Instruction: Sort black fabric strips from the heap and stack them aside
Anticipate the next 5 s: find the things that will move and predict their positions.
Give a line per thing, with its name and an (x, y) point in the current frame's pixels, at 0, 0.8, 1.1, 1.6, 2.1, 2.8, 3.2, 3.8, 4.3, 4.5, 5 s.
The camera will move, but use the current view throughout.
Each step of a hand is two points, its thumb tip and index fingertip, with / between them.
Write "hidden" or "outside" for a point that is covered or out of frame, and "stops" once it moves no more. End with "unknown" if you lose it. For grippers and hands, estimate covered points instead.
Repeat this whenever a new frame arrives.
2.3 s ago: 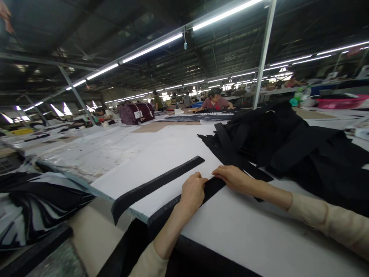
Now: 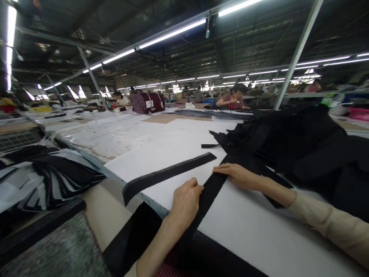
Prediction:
black fabric strip: (208, 196) (206, 196) (204, 201) (208, 191) (203, 196) (210, 189) (217, 178) (218, 177) (219, 179) (221, 180) (222, 178)
left hand: (198, 190)/(204, 192) (188, 204)/(196, 205) (186, 208)/(191, 202) (194, 192)/(198, 193) (175, 215)/(183, 210) (194, 194)/(198, 195) (195, 196)/(200, 194) (194, 200)/(198, 202) (188, 208)/(193, 213) (185, 209)/(191, 213) (184, 210)/(190, 215)
right hand: (233, 175)/(212, 172) (229, 186)/(199, 187) (228, 187)/(198, 189) (225, 182)/(200, 183) (224, 190)/(196, 189) (221, 180)/(200, 181) (219, 184)/(202, 183) (223, 194)/(197, 196) (221, 199)/(192, 200) (220, 202)/(192, 204) (219, 202)/(191, 203)

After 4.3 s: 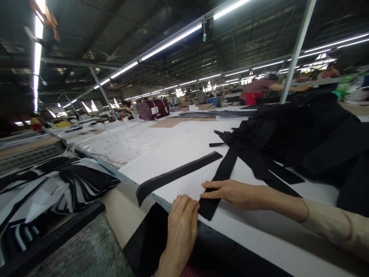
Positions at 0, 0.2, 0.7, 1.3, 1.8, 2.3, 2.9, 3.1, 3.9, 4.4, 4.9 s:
black fabric strip: (222, 174) (223, 175) (225, 173) (231, 173) (231, 200) (251, 159) (236, 160) stops
black fabric strip: (175, 174) (175, 174) (175, 174) (174, 174) (154, 177) (169, 188) (182, 202) (182, 200) (188, 202) stops
left hand: (196, 204)/(201, 208) (193, 204)/(199, 208) (192, 205)/(198, 210) (182, 179)/(185, 172) (158, 176)/(155, 179) (174, 189)/(176, 184) (189, 183)/(188, 177) (212, 181)/(211, 177) (219, 180)/(226, 179) (218, 180)/(225, 180) (218, 181)/(227, 184)
right hand: (228, 194)/(199, 196) (226, 197)/(200, 200) (225, 197)/(199, 200) (213, 208)/(205, 215) (218, 192)/(201, 181) (244, 157)/(234, 153) (225, 184)/(216, 179) (227, 185)/(214, 173) (234, 171)/(228, 174) (233, 173)/(230, 177) (234, 177)/(234, 182)

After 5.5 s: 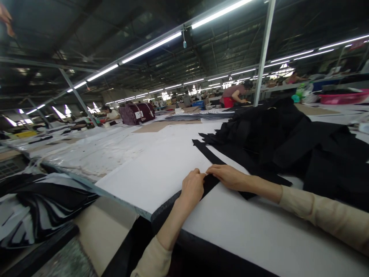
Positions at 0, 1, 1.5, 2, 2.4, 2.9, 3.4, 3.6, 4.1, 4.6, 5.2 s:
black fabric strip: (170, 208) (173, 221) (172, 222) (191, 194) (188, 203) (188, 205) (187, 203) (188, 201) (191, 192) (191, 193) (190, 189)
left hand: (200, 181)/(205, 180) (171, 207)/(181, 206) (167, 209)/(178, 207) (189, 180)/(195, 180) (181, 195)/(186, 195) (177, 203)/(183, 200) (169, 218)/(177, 212) (173, 211)/(179, 208) (183, 190)/(186, 188) (176, 203)/(183, 201) (174, 211)/(178, 205)
right hand: (215, 175)/(205, 176) (218, 184)/(194, 187) (207, 193)/(182, 198) (208, 172)/(192, 171) (210, 175)/(194, 175) (209, 182)/(187, 188) (197, 199)/(179, 200) (193, 197)/(182, 194) (199, 178)/(188, 176) (197, 188)/(185, 187) (192, 198)/(181, 195)

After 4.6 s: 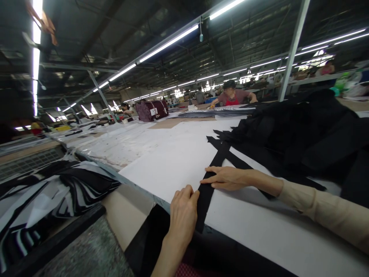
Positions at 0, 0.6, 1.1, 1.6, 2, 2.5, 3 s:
black fabric strip: (208, 187) (208, 184) (210, 177) (212, 175) stops
left hand: (193, 195)/(199, 194) (192, 202)/(195, 197) (190, 197)/(196, 196) (186, 203)/(192, 203) (178, 204)/(183, 203) (179, 210)/(184, 213) (174, 210)/(179, 212)
right hand: (214, 183)/(201, 181) (209, 191)/(198, 188) (208, 185)/(198, 183) (204, 197)/(193, 194) (203, 206)/(190, 201) (200, 214)/(187, 204) (197, 226)/(183, 211)

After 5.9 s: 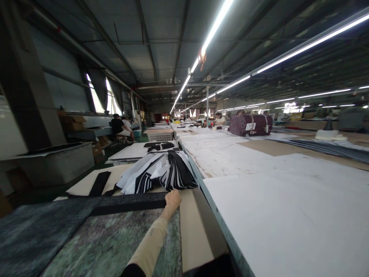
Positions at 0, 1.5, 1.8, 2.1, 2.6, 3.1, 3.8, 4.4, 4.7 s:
black fabric strip with grey backing: (133, 203) (71, 175) (128, 170) (165, 197) (262, 266) outside outside outside outside
left hand: (179, 197)/(176, 193) (62, 159)/(64, 159) (130, 146)/(130, 149) unknown

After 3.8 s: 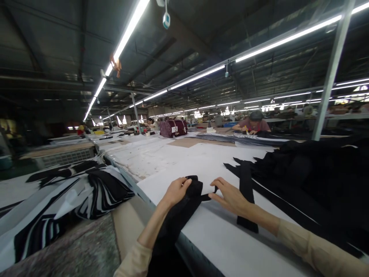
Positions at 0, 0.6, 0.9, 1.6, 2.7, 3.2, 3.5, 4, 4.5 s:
black fabric strip with grey backing: (180, 212) (188, 205) (192, 194) (179, 199) (182, 194) (173, 197) (177, 195) (189, 191) (189, 191)
black fabric strip with grey backing: hidden hidden hidden hidden hidden hidden hidden (159, 221) (207, 236)
left hand: (191, 180)/(190, 188) (194, 191)/(199, 195) (193, 207)/(192, 198) (203, 197)/(198, 188) unknown
right hand: (210, 193)/(209, 186) (204, 189)/(200, 188) (213, 181)/(210, 180) (242, 194)/(243, 199) (196, 198)/(197, 198) (204, 186)/(201, 188) unknown

